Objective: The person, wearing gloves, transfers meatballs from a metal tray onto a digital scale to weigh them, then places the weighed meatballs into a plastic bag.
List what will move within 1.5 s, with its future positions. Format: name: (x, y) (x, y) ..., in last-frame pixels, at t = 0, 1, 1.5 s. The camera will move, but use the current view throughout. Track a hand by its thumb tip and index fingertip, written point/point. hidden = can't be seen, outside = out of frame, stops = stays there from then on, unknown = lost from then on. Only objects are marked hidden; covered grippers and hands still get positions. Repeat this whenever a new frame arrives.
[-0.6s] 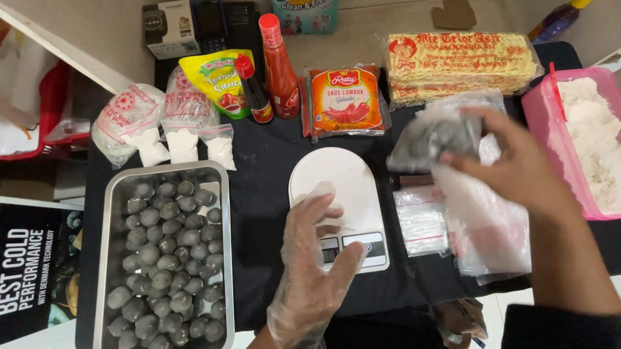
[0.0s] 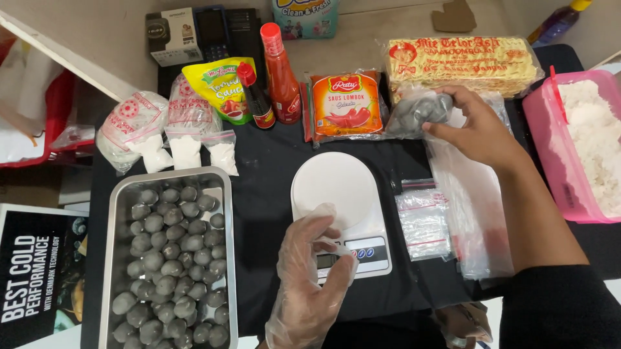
clear plastic bag of meatballs: (419, 112) (413, 121) (411, 123)
left hand: (350, 257)/(331, 221) (357, 257)/(351, 228) (343, 259)/(344, 240)
right hand: (427, 126)/(434, 95) (419, 135)/(426, 102) (415, 137)/(425, 96)

